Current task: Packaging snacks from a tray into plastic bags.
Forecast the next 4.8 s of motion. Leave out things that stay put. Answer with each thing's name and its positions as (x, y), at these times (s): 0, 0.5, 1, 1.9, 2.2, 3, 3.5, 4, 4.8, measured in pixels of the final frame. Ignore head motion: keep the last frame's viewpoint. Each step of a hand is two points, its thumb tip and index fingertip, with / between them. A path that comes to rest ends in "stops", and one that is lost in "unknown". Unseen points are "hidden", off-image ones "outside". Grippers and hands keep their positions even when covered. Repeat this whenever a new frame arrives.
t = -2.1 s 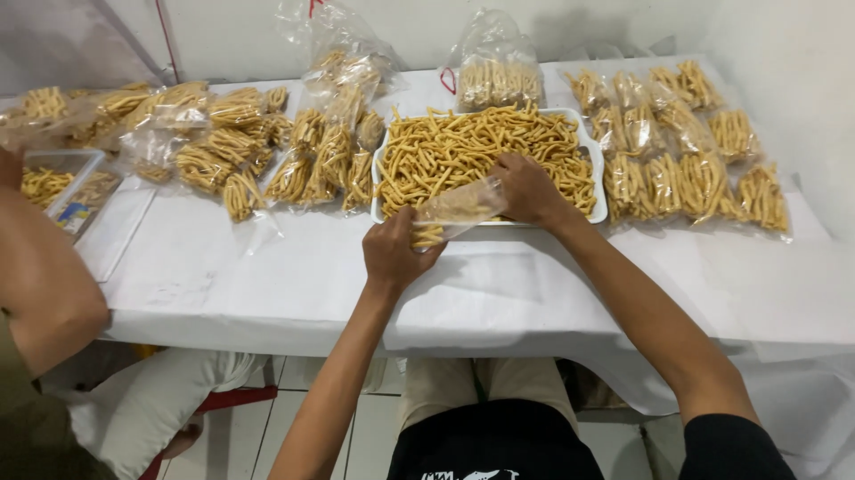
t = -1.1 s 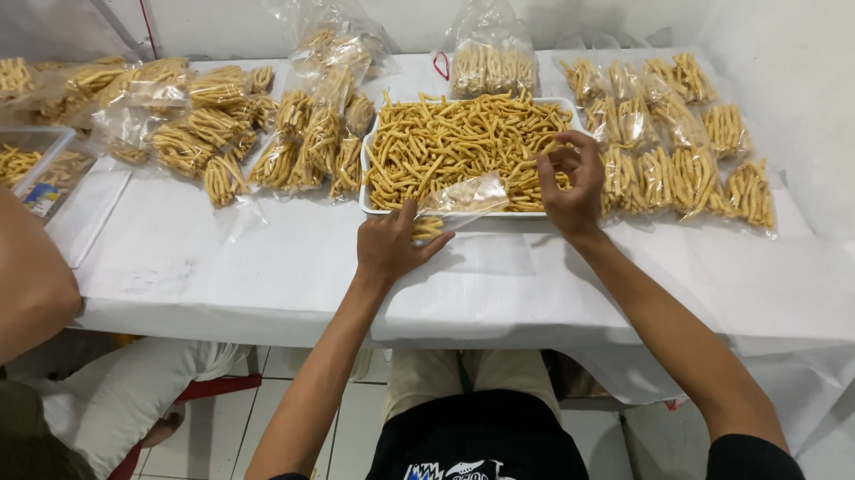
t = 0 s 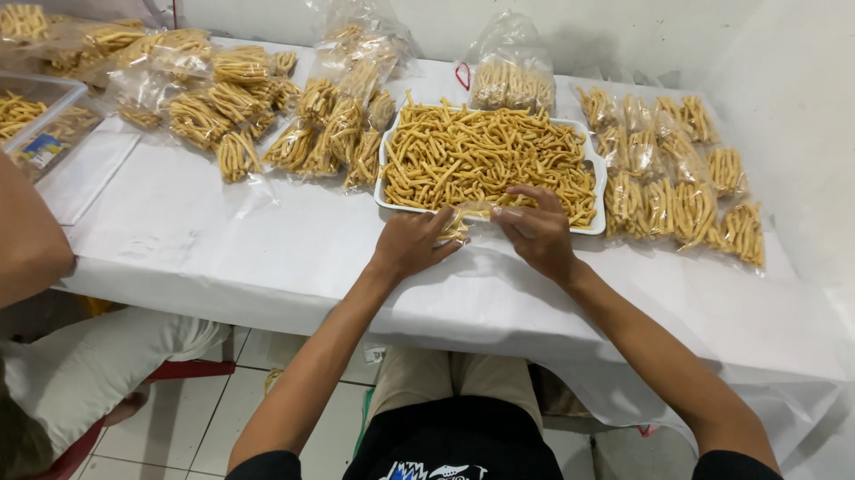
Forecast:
clear plastic bag partly filled with snack sticks: (468, 219) (471, 221) (465, 221) (460, 203) (459, 204) (456, 204) (454, 201) (448, 196) (447, 196)
small bunch of yellow snack sticks: (513, 203) (474, 214) hidden hidden hidden hidden hidden hidden hidden
left hand: (462, 243)/(448, 217) (467, 243)/(455, 213) (463, 237)/(458, 204) (440, 234)/(421, 214) (439, 236)/(420, 214) (441, 235)/(417, 211) (442, 232)/(417, 206) (438, 228)/(408, 207) (436, 227)/(409, 206)
right hand: (498, 218)/(493, 215) (482, 225)/(481, 220) (481, 231)/(473, 219) (537, 191)/(537, 185) (535, 191)/(524, 183) (523, 179)/(526, 173) (523, 194)/(547, 150) (535, 178)/(538, 162) (540, 195)/(538, 183)

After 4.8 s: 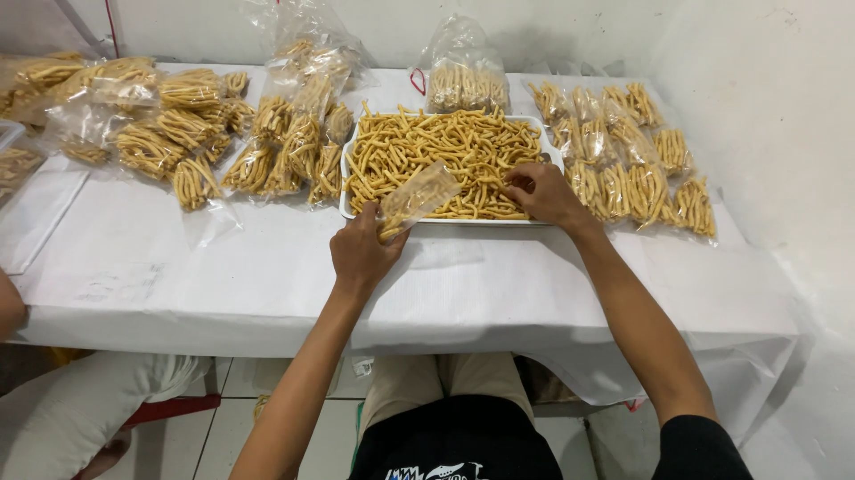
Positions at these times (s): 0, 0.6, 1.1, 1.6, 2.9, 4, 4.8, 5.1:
clear plastic bag partly filled with snack sticks: (414, 201) (427, 214) (425, 211) (429, 220) (427, 223) (422, 228) (428, 210) (427, 209)
left hand: (407, 233)/(378, 215) (414, 240)/(389, 217) (414, 239)/(392, 217) (421, 245)/(407, 218) (425, 241)/(403, 203) (410, 238)/(396, 223) (399, 245)/(387, 225) (401, 243)/(387, 224)
right hand: (505, 191)/(502, 180) (516, 157)/(516, 154) (460, 207)/(464, 196) (443, 223)/(447, 217) (437, 236)/(431, 220) (430, 244)/(450, 255) (542, 188)/(541, 187) (527, 183)/(525, 177)

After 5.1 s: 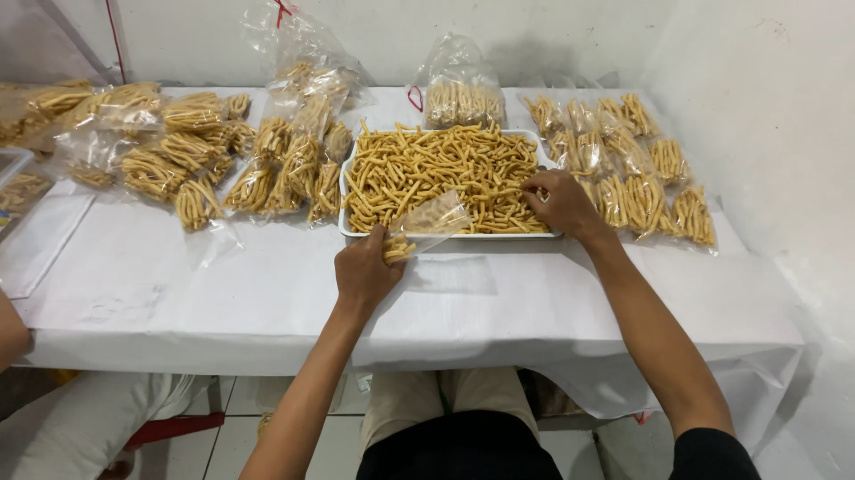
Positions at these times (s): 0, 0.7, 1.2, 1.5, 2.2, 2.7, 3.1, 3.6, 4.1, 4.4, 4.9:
left hand: (399, 260)/(384, 241) (404, 260)/(386, 244) (414, 266)/(395, 244) (413, 262)/(391, 246) (410, 264)/(392, 245) (410, 265)/(391, 246) (412, 264)/(390, 240) (413, 265)/(390, 244) (412, 264)/(385, 238) (408, 259)/(387, 240) (422, 264)/(394, 241)
right hand: (522, 197)/(521, 191) (484, 201)/(487, 195) (502, 194)/(491, 187) (508, 200)/(492, 184) (498, 186)/(501, 182) (512, 224)/(512, 191) (506, 215)/(501, 202) (508, 197)/(502, 191) (512, 199)/(512, 195) (509, 189)/(516, 188) (448, 226)/(462, 225)

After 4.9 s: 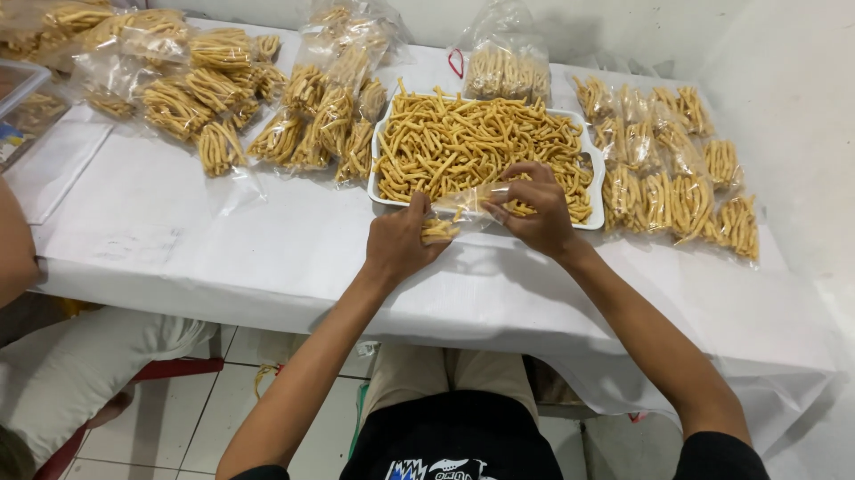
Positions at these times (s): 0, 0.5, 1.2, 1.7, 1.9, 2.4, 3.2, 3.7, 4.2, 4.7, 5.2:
clear plastic bag partly filled with snack sticks: (458, 213) (456, 222) (459, 225) (457, 232) (458, 233) (458, 225) (456, 220) (459, 218) (457, 221) (458, 219) (471, 209)
left hand: (451, 240)/(426, 212) (452, 243)/(435, 212) (449, 240)/(442, 213) (448, 243)/(446, 221) (447, 241)/(444, 224) (455, 245)/(446, 214) (462, 246)/(427, 183) (443, 238)/(431, 181) (423, 233)/(433, 189) (437, 232)/(435, 190) (443, 233)/(447, 195)
right hand: (486, 204)/(502, 205) (473, 220)/(473, 221) (469, 236)/(468, 237) (461, 244)/(459, 239) (458, 245)/(455, 238) (474, 223)/(474, 219) (473, 232)/(471, 223) (495, 210)/(496, 217) (483, 230)/(479, 232) (486, 222)/(484, 224) (497, 205)/(502, 209)

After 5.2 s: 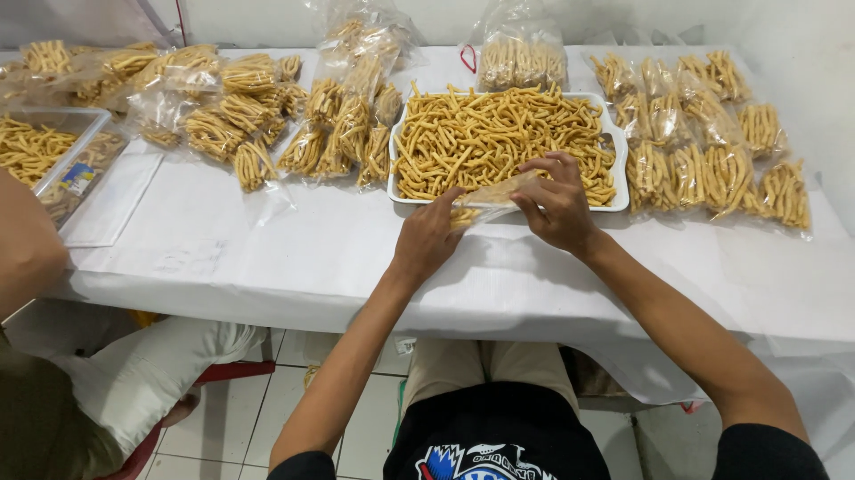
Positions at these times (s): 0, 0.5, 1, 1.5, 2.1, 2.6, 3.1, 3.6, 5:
left hand: (461, 227)/(461, 190) (444, 228)/(444, 206) stops
right hand: (509, 194)/(515, 199) (554, 170)/(545, 168) (604, 148)/(596, 145) (601, 171)/(610, 157) (593, 161)/(606, 156) (605, 158)/(602, 151) (600, 161)/(591, 151) (577, 162)/(571, 159) (536, 178)/(544, 154)

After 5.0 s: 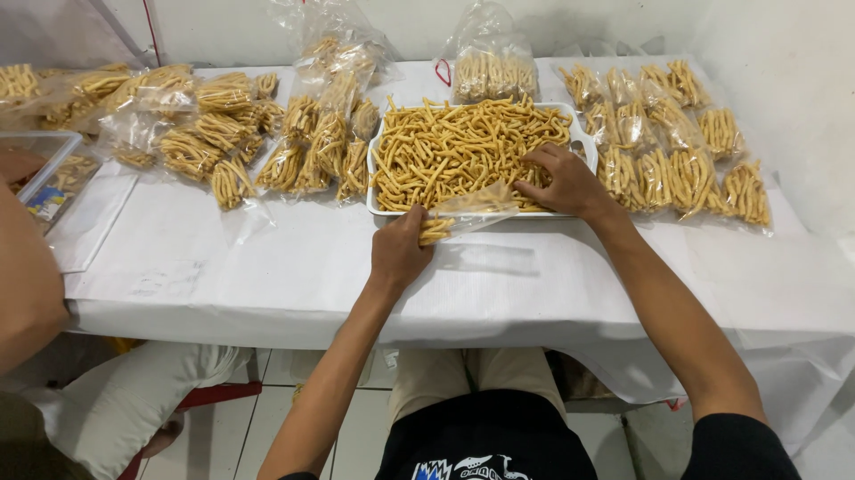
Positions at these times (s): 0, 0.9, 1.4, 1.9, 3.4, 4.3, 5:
right hand: (515, 186)/(521, 162) (513, 180)/(520, 167) (536, 145)/(545, 137) (545, 190)/(552, 165) (540, 152)/(542, 143) (542, 153)/(542, 146) (524, 171)/(529, 166)

